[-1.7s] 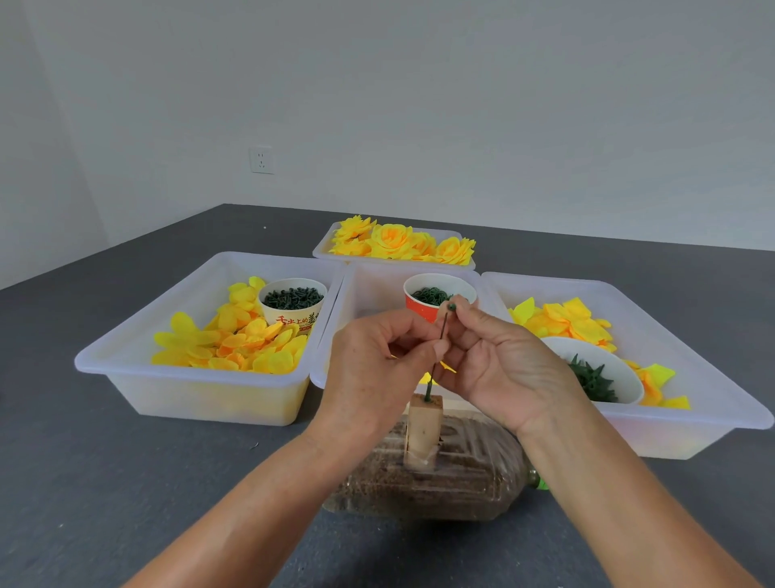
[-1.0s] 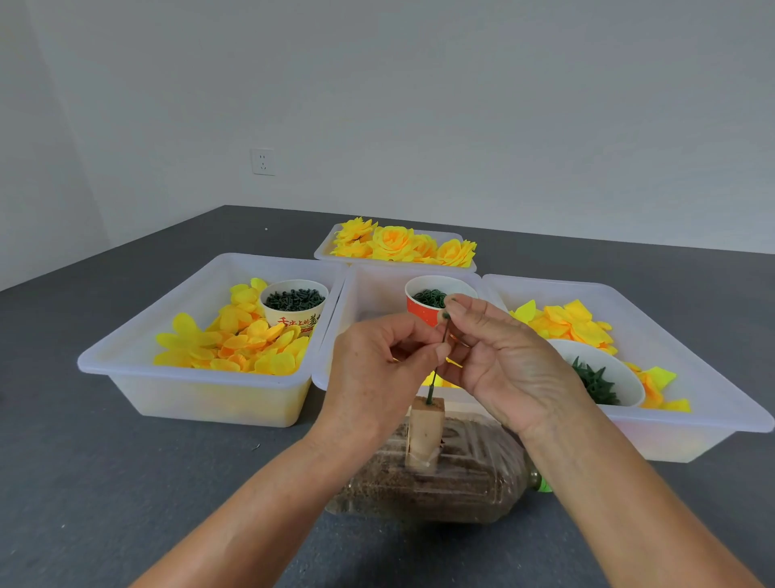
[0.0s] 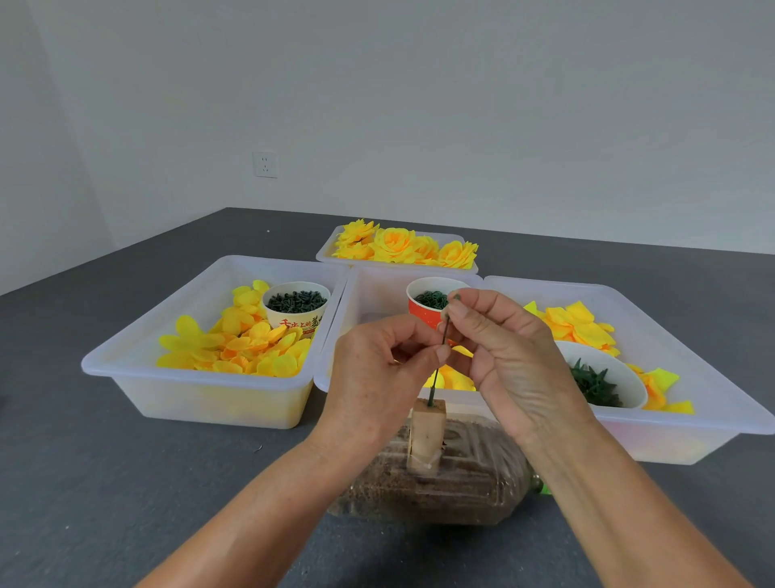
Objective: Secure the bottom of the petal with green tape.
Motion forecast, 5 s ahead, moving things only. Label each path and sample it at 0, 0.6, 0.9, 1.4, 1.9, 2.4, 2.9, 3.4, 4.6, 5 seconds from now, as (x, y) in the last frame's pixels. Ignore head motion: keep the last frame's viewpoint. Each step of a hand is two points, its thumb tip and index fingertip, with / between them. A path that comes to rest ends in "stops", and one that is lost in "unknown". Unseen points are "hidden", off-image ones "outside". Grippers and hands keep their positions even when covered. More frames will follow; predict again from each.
small dark green plastic bead: (453, 299) (449, 315) (451, 299) (446, 314) (453, 310) (460, 308) (455, 317) (453, 306) (435, 393) (431, 396)
left hand: (448, 348)/(451, 352) (447, 348)/(453, 355) (450, 347)/(453, 353) (446, 345)/(456, 352) (455, 338)/(466, 328) (454, 330)/(468, 322) (459, 331)/(470, 328) (461, 326)/(467, 334) (442, 369)/(448, 377) (297, 306)/(302, 309)
right hand: (450, 315)/(444, 301) (450, 313)/(445, 304) (449, 313)/(441, 303) (448, 310)/(443, 307) (456, 309)/(449, 302) (461, 319)/(450, 302) (458, 315)/(450, 303) (455, 326)/(446, 307) (424, 388)/(428, 384) (434, 399)/(434, 392)

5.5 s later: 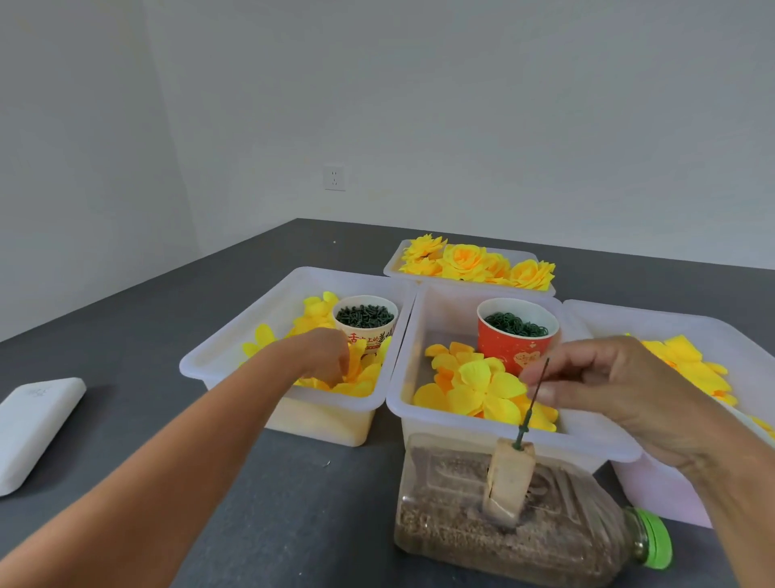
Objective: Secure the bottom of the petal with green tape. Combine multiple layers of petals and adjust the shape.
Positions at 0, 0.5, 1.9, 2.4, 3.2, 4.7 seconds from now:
yellow fabric petal layer: hidden hidden (322, 311) (485, 281) (554, 294) (547, 360)
left hand: (335, 375)/(339, 376) (378, 366)/(373, 367) (322, 295)/(321, 299) (446, 272)/(443, 272) (562, 289)/(545, 271) (549, 357)/(543, 343)
right hand: (542, 404)/(520, 379) (481, 368)/(478, 356) (477, 381)/(476, 370) (546, 287)/(511, 290) (545, 290)/(548, 284) (558, 360)/(530, 345)

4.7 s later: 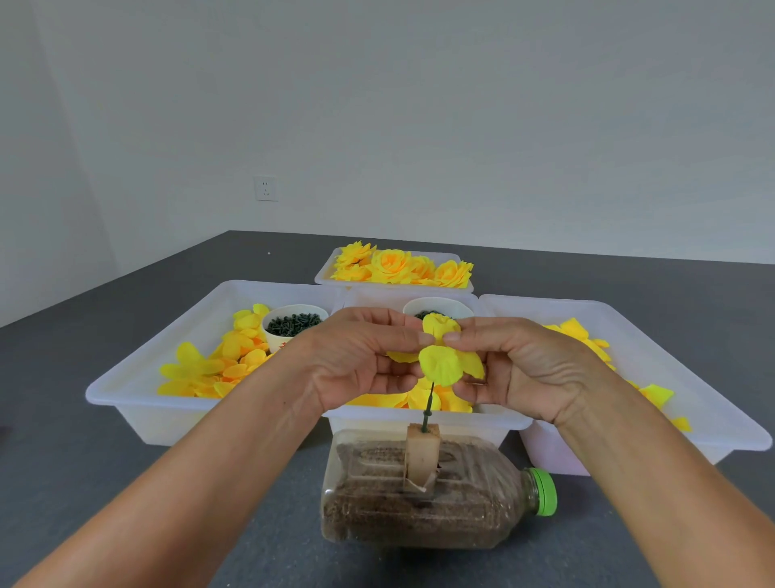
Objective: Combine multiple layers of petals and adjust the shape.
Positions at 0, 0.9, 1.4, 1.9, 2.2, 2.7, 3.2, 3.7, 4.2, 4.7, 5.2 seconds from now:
yellow fabric petal layer: (438, 348) (441, 348) (441, 350) (437, 353) (440, 350) (441, 333) (445, 333) (439, 337) (440, 339) (435, 357) (420, 385)
left hand: (437, 344)/(438, 334) (441, 351)/(442, 345) (436, 352)/(439, 350) (432, 359)/(442, 358) (439, 349)/(444, 356) (434, 331)/(435, 336) (445, 366)/(438, 366) (450, 364)/(441, 370) (451, 367)/(441, 371) (441, 373)/(438, 374) (405, 380)/(404, 341)
right hand: (444, 347)/(425, 336) (435, 345)/(427, 332) (433, 338)/(428, 331) (431, 350)/(428, 348) (435, 341)/(430, 337) (450, 353)/(442, 315) (448, 330)/(449, 326) (439, 344)/(440, 330) (441, 348)/(444, 332) (458, 360)/(442, 345) (450, 399)/(432, 385)

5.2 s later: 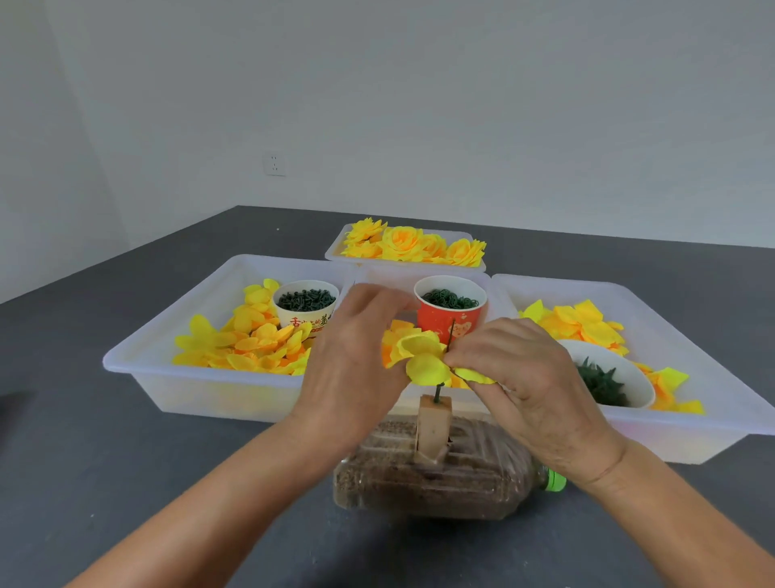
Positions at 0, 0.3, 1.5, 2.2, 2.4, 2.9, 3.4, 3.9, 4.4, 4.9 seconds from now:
yellow fabric petal layer: (434, 360) (431, 377) (441, 398) (442, 396) (441, 399) (441, 405) stops
left hand: (419, 355)/(419, 316) (408, 360)/(423, 358) (433, 364)/(429, 382) (427, 379)/(429, 386) (432, 409)/(417, 389) (447, 371)/(444, 362) (453, 385)/(445, 389) (441, 360)/(446, 360) (432, 333)/(433, 340) (421, 331)/(421, 344)
right hand: (464, 375)/(447, 360) (463, 372)/(447, 367) (460, 376)/(453, 391) (458, 381)/(444, 387) (451, 407)/(450, 388) (458, 372)/(449, 367) (457, 331)/(451, 332) (447, 292)/(448, 294) (445, 301)/(450, 297) (443, 297)/(444, 286)

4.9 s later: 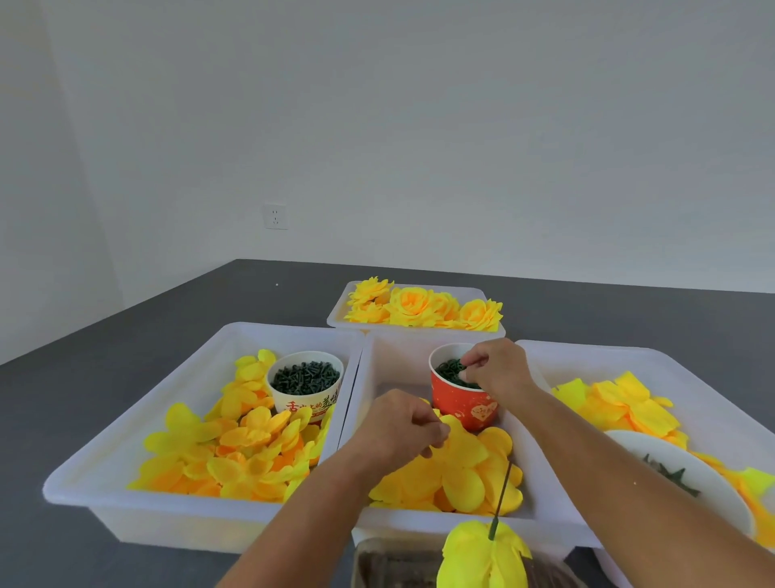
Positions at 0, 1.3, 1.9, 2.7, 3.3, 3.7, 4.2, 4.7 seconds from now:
green plastic lattice cap: hidden (488, 393) (505, 398) (534, 434) (507, 443) (499, 449) (496, 456) (493, 475)
left hand: (443, 423)/(444, 442) (500, 412)/(498, 418) (508, 413)/(518, 425) (531, 513)/(525, 474) (526, 499)/(524, 488) (522, 509)/(523, 507) (517, 509)/(509, 505) (500, 484)/(504, 466)
right hand: (462, 372)/(463, 358) (495, 421)/(502, 388) (506, 423)/(511, 398) (547, 482)/(547, 441) (506, 476)/(516, 451) (498, 483)/(507, 461) (496, 493)/(501, 468) (492, 516)/(494, 490)

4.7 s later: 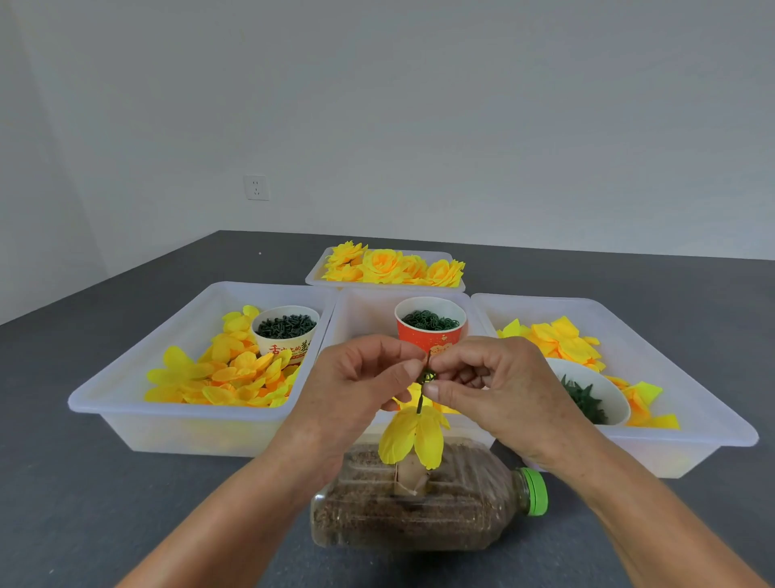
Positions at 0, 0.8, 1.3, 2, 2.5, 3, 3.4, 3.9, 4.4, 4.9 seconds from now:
green plastic lattice cap: (426, 376) (417, 409) (417, 421) stops
yellow fabric petal layer: (409, 381) (409, 381) (409, 381) (409, 381) (409, 381) (409, 381) (409, 381) (398, 369) (404, 353) (407, 341)
left hand: (421, 369)/(426, 358) (416, 399)/(422, 393) (409, 414)/(418, 417) (418, 415)/(419, 412) (418, 412)/(420, 414) (419, 415)/(422, 411) (390, 357)/(400, 357) (392, 367)/(384, 344) (390, 354)/(373, 320) (386, 353)/(385, 355)
right hand: (417, 393)/(417, 373) (416, 406)/(418, 406) (413, 420)/(417, 422) (416, 420)/(419, 423) (416, 417)/(420, 419) (441, 379)/(444, 375) (415, 371)/(423, 360) (422, 372)/(431, 365) (416, 356)/(420, 351) (419, 338)/(419, 329)

